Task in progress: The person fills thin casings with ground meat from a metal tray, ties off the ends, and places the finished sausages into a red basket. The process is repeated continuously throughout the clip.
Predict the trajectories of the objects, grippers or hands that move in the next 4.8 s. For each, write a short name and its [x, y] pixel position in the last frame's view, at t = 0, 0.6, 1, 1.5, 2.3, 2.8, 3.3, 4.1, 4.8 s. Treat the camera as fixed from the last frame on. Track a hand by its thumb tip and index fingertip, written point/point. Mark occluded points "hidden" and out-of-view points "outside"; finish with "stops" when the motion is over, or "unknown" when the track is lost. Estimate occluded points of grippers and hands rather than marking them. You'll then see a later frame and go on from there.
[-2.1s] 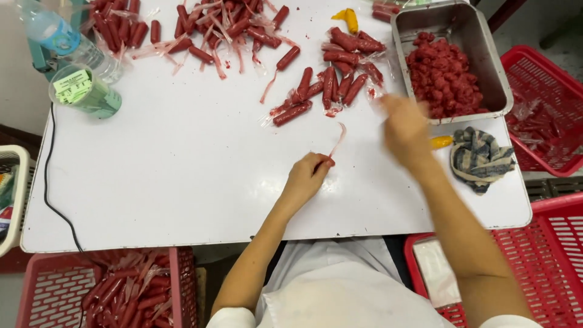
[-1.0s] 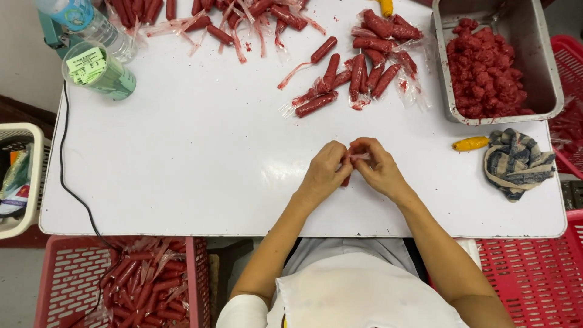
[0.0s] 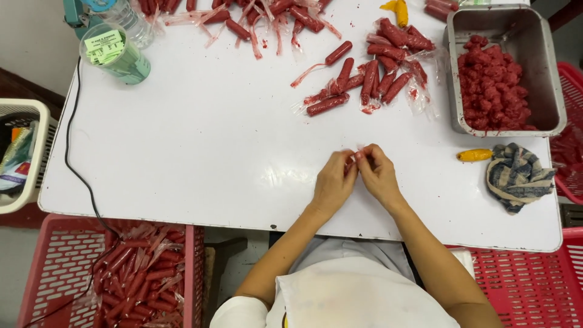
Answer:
red sausage in clear casing: [344, 75] [342, 69] [352, 128] [363, 177] [401, 167] [426, 153] [384, 137] [348, 177] [348, 171]
left hand: [356, 163]/[353, 158] [180, 208]/[165, 201] [350, 135]/[336, 109] [375, 155]/[384, 164] [426, 149]/[423, 157] [461, 133]/[456, 140] [398, 138]/[396, 133] [357, 167]/[354, 162] [343, 164]/[343, 163]
right hand: [357, 153]/[357, 157] [326, 90]/[323, 86] [387, 89]/[385, 91] [422, 128]/[425, 111] [424, 149]/[435, 150] [492, 107]/[500, 109] [421, 125]/[407, 96] [363, 163]/[359, 169] [353, 167]/[345, 161]

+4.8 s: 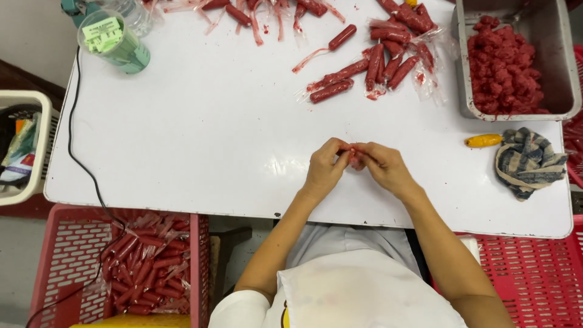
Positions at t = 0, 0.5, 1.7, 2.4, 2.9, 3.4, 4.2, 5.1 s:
red sausage in clear casing: [353, 159] [375, 160] hidden hidden hidden hidden hidden hidden
red sausage in clear casing: [346, 73] [346, 73] [341, 98] [364, 162] [346, 175] [437, 145] [418, 122] [347, 158]
red sausage in clear casing: [373, 67] [373, 67] [386, 104] [373, 111] stops
red sausage in clear casing: [381, 67] [381, 67] [378, 90] [394, 116] stops
left hand: [349, 152]/[349, 150] [373, 156]/[377, 156] [302, 165]/[308, 157] [370, 167]/[368, 170] [357, 158]/[366, 159] [464, 130]/[461, 142] [448, 93]/[443, 104] [349, 143]/[346, 139]
right hand: [358, 155]/[351, 148] [378, 151]/[376, 149] [353, 112]/[353, 101] [372, 150]/[364, 145] [370, 166]/[354, 139] [461, 133]/[472, 136] [500, 63]/[505, 63] [359, 147]/[356, 152]

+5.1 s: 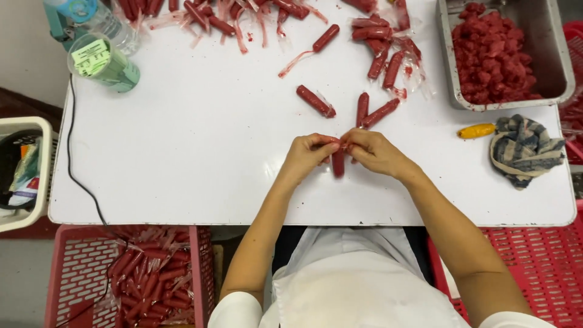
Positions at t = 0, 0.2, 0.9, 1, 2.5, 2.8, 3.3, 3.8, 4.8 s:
red sausage in clear casing: [338, 161] [346, 167] [327, 179] [325, 179] hidden hidden hidden hidden hidden
red sausage in clear casing: [315, 101] [315, 101] [315, 101] [315, 101] [326, 113] [382, 161] [343, 159] [384, 168] [321, 130]
left hand: [338, 147]/[336, 142] [354, 155]/[350, 150] [324, 161]/[323, 160] [326, 163]/[323, 162] [299, 162]/[295, 133] [395, 157]/[392, 168] [340, 157]/[342, 164] [407, 151]/[409, 162] [337, 142]/[339, 141]
right hand: [348, 150]/[346, 155] [361, 152]/[356, 157] [334, 161]/[327, 156] [333, 164]/[326, 159] [347, 128]/[344, 122] [406, 145]/[406, 144] [346, 160]/[345, 151] [420, 143]/[435, 141] [364, 140]/[362, 137]

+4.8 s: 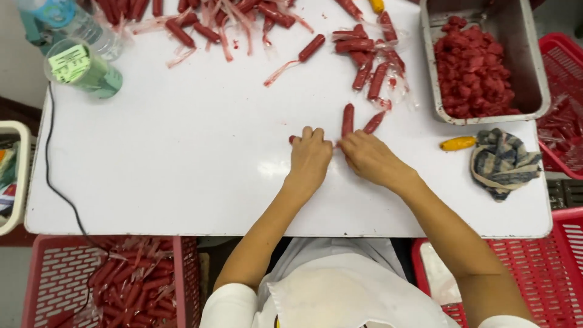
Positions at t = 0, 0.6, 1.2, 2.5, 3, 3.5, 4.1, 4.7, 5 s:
red sausage in clear casing: [305, 141] [310, 182] [327, 198] hidden hidden hidden hidden hidden hidden
red sausage in clear casing: [348, 120] [348, 120] [348, 120] [348, 120] [342, 134] [334, 139] [302, 201] [375, 158] [416, 161]
left hand: [321, 155]/[323, 154] [312, 189]/[313, 183] [326, 181]/[324, 182] [352, 197]/[351, 196] [221, 205]/[213, 197] [340, 146]/[333, 144] [305, 193]/[311, 204] [373, 159]/[377, 166] [440, 141]/[431, 148]
right hand: [347, 154]/[345, 151] [323, 188]/[322, 188] [336, 180]/[335, 169] [374, 155]/[371, 160] [333, 175]/[336, 170] [368, 220]/[358, 205] [312, 182]/[303, 180] [379, 164]/[386, 166] [435, 137]/[450, 138]

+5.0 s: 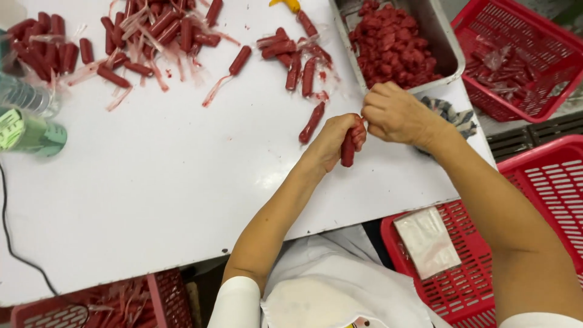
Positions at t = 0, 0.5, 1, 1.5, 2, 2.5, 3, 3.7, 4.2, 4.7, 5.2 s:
red sausage in clear casing: [348, 148] [299, 153] [280, 186] [276, 183] [268, 206] [284, 192] [249, 209] hidden hidden hidden hidden
red sausage in clear casing: [312, 122] [312, 122] [312, 122] [312, 122] [312, 122] [312, 122] [311, 126] [303, 171] [279, 192] [306, 195] [332, 164]
left hand: [361, 124]/[354, 133] [304, 131]/[312, 145] [260, 187]/[258, 180] [280, 187]/[278, 185] [266, 189]/[264, 190] [295, 186]/[288, 191] [259, 202]/[260, 201] [299, 176]/[305, 175] [271, 181]/[283, 179] [305, 177]/[310, 184] [333, 140]/[332, 150]
right hand: [360, 121]/[375, 118] [403, 55]/[390, 32] [278, 188]/[272, 185] [285, 182]/[285, 188] [276, 188]/[269, 186] [294, 169]/[292, 174] [302, 137]/[298, 137] [308, 161]/[309, 164] [281, 189]/[261, 167] [308, 178]/[320, 167] [357, 107]/[368, 105]

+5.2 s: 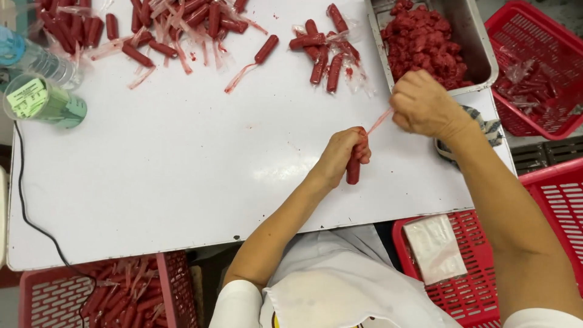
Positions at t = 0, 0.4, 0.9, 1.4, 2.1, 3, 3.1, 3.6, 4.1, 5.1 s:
red sausage in clear casing: [354, 163] [313, 155] [274, 168] [311, 186] [295, 183] [249, 174] [188, 202] hidden hidden hidden
red sausage in clear casing: [334, 73] [334, 73] [334, 73] [334, 73] [334, 73] [334, 73] [336, 76] [295, 123] [292, 141] [315, 198]
red sausage in clear casing: [319, 67] [319, 67] [319, 67] [319, 67] [319, 67] [319, 67] [319, 67] [275, 95] [276, 99] [276, 99]
red sausage in clear casing: [308, 42] [308, 42] [308, 42] [308, 42] [308, 42] [308, 42] [308, 42] [285, 77] stops
red sausage in clear casing: [312, 32] [312, 32] [312, 32] [312, 32] [312, 32] [312, 32] [312, 32] [304, 78] [300, 87] [300, 87]
red sausage in clear casing: [349, 51] [349, 51] [349, 51] [349, 51] [349, 51] [349, 51] [336, 42] [304, 104] [307, 110] [307, 110]
left hand: [365, 138]/[362, 148] [314, 153]/[316, 155] [282, 181]/[279, 176] [315, 174]/[311, 175] [293, 175]/[294, 176] [255, 171]/[258, 166] [195, 197]/[196, 193] [272, 168]/[267, 157] [309, 143]/[290, 125] [328, 181]/[334, 185]
right hand: [390, 107]/[401, 106] [354, 115]/[339, 98] [290, 183]/[294, 183] [323, 171]/[315, 164] [304, 174]/[296, 171] [340, 63]/[338, 66] [339, 48]/[347, 40] [308, 130]/[304, 113] [314, 154]/[301, 137] [341, 160]/[332, 156]

